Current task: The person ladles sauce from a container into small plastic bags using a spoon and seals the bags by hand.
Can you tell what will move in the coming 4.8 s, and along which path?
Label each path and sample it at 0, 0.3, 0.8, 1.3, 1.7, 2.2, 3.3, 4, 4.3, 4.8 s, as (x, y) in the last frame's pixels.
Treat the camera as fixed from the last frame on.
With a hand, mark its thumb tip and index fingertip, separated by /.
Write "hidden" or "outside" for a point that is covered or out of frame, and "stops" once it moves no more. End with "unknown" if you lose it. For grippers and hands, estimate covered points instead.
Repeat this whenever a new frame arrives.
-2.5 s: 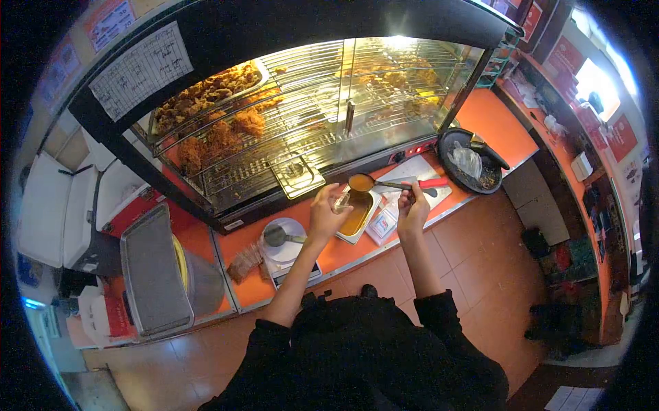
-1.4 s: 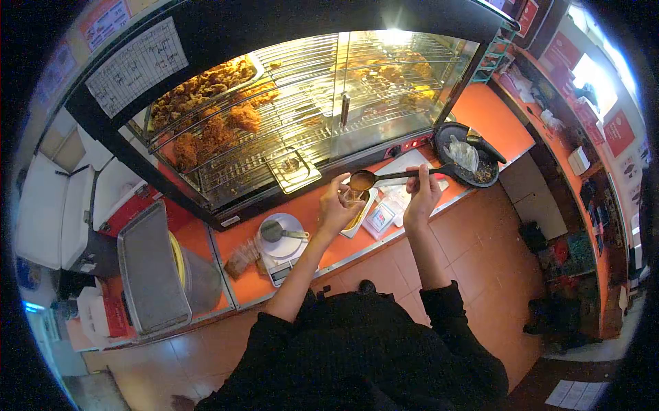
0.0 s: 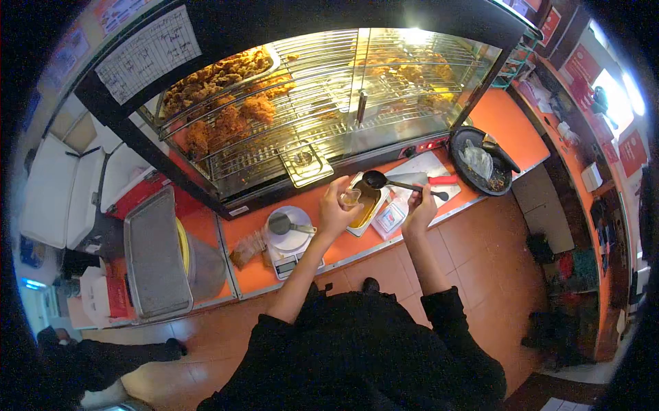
black ladle: (399, 185) (365, 204) (352, 217) stops
small clear plastic bag: (350, 198) (338, 206) (355, 212) (338, 223) (321, 234) (262, 251) hidden (266, 257) stops
small clear plastic bag: hidden hidden hidden hidden hidden hidden (405, 193) (428, 224) (432, 228) (441, 227)
left hand: (362, 205)/(347, 178) (349, 211)/(336, 194) (340, 209)/(337, 206) (325, 218)/(324, 217) (315, 230)/(314, 228) (248, 250)/(248, 251) (289, 226)/(287, 226) (427, 225)/(423, 226) (434, 228)/(426, 231) (439, 241)/(435, 217)
right hand: (430, 186)/(416, 185) (372, 216)/(366, 204) (368, 207)/(369, 202) (347, 219)/(350, 213) (325, 237)/(333, 225) (377, 211)/(382, 208) (406, 190)/(410, 192) (431, 227)/(432, 226) (436, 230)/(438, 229) (454, 222)/(455, 220)

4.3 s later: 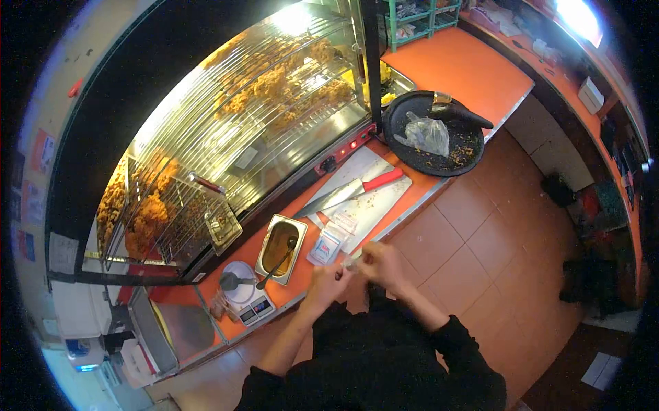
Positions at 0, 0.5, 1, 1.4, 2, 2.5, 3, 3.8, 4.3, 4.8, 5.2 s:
black ladle: (278, 263) (278, 263) (278, 263) (280, 255) (282, 261) (303, 248) (303, 239) (283, 231) (280, 234) (262, 231) (254, 243)
small clear plastic bag: (350, 265) (350, 269) (318, 299) (293, 322) (299, 304) (299, 308) (262, 308) (236, 276) (240, 265) (261, 249) (261, 250)
left hand: (349, 267)/(344, 270) (356, 283)/(344, 257) (329, 302)/(313, 286) (303, 322)/(284, 309) (310, 306)/(286, 283) (308, 310)/(288, 290) (271, 302)/(253, 294) (246, 272)/(224, 264) (252, 264)/(227, 254) (272, 251)/(243, 234) (274, 252)/(244, 234)
right hand: (355, 266)/(361, 262) (364, 261)/(365, 258) (329, 286)/(332, 283) (262, 288)/(256, 279) (280, 275)/(273, 271) (310, 236)/(309, 239) (320, 227)/(317, 231) (308, 211)/(301, 217) (308, 212)/(302, 217) (301, 199)/(292, 204) (294, 204)/(290, 211)

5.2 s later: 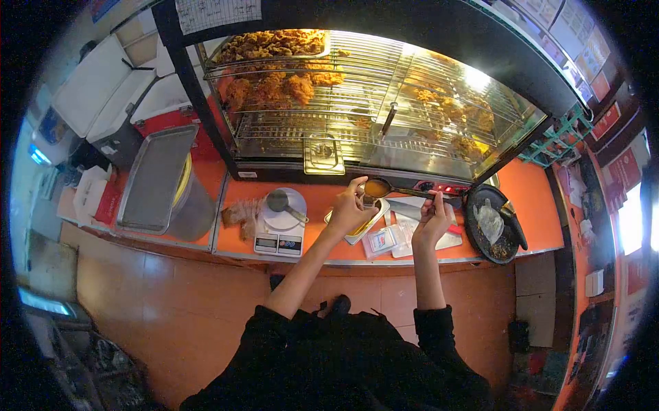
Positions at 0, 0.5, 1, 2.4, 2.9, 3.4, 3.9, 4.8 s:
black ladle: (406, 191) (403, 193) (405, 196) (360, 219) stops
small clear plastic bag: (366, 200) (361, 202) (361, 202) (347, 208) (353, 221) (333, 234) (332, 241) (266, 250)
left hand: (376, 210)/(363, 178) (372, 212)/(359, 179) (370, 213)/(358, 181) (359, 212)/(346, 196) (339, 215)/(337, 214) (323, 224)/(325, 225) (324, 235)/(323, 232) (254, 240)/(253, 241)
right hand: (442, 193)/(433, 194) (441, 190)/(431, 191) (434, 194)/(424, 195) (363, 223)/(361, 209) (365, 218)/(368, 215) (341, 230)/(343, 225) (340, 236)/(344, 232) (369, 236)/(374, 234)

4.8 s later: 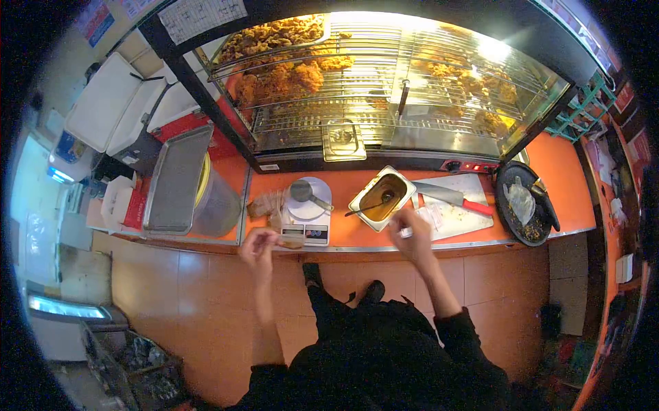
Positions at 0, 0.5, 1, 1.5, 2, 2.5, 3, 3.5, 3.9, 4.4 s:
black ladle: (368, 207) (368, 207) (368, 207) (368, 207) (368, 207) (368, 207) (368, 207) (381, 201) (385, 205) (398, 207)
small clear plastic bag: (287, 242) (268, 226) stops
small clear plastic bag: hidden (437, 210) (445, 209) (398, 245) (395, 256) (394, 251) (364, 251) (344, 258) (348, 254) (350, 252)
left hand: (274, 234)/(273, 235) (265, 215)/(267, 215) (309, 219)/(308, 215) (395, 233)/(394, 235) (398, 251)/(395, 251) (398, 257)/(395, 227) (374, 259)/(364, 235) (356, 259)/(341, 242) (361, 256)/(349, 240) (362, 256)/(349, 238)
right hand: (392, 223)/(397, 220) (438, 210)/(445, 209) (449, 206)/(453, 205) (403, 252)/(403, 247) (400, 257)/(401, 254) (407, 245)/(410, 242) (376, 242)/(377, 238) (368, 201)/(373, 196) (380, 211)/(382, 208) (417, 202)/(408, 207)

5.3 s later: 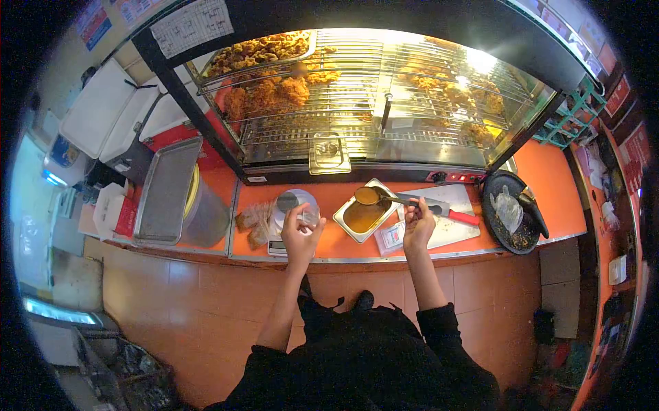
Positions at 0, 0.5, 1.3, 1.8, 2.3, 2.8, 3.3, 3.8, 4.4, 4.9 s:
black ladle: (393, 199) (403, 192) (412, 181) (412, 183) (414, 182) (412, 183) (379, 209) (408, 189) (382, 198) (380, 198)
small clear plastic bag: (308, 219) (326, 200) (363, 194) (372, 195) (372, 195) (369, 197) (365, 200) (357, 204) (347, 212) (353, 224)
left hand: (323, 221)/(307, 205) (340, 204)/(325, 186) (375, 202)/(362, 171) (384, 205)/(372, 172) (383, 205)/(371, 173) (379, 207)/(366, 176) (377, 209)/(365, 178) (369, 212)/(357, 183) (362, 215)/(349, 204) (343, 221)/(340, 220)
right hand: (424, 199)/(414, 199) (433, 190)/(423, 191) (444, 182)/(434, 182) (448, 180)/(436, 181) (450, 175)/(435, 178) (447, 175)/(434, 177) (379, 222)/(383, 219) (445, 188)/(433, 195) (385, 206)/(397, 187) (366, 220)/(372, 216)

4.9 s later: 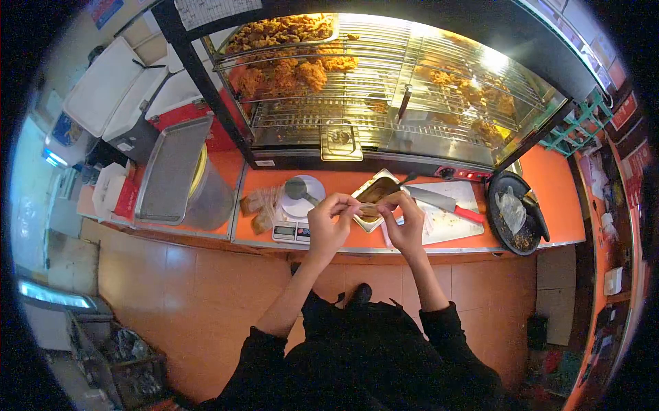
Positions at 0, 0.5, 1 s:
small clear plastic bag: (368, 211) (353, 222) (345, 232)
left hand: (358, 207)/(354, 205) (341, 217)/(341, 215) (334, 225)/(334, 223)
right hand: (381, 207)/(387, 203) (366, 217)/(368, 214) (354, 229)/(355, 225)

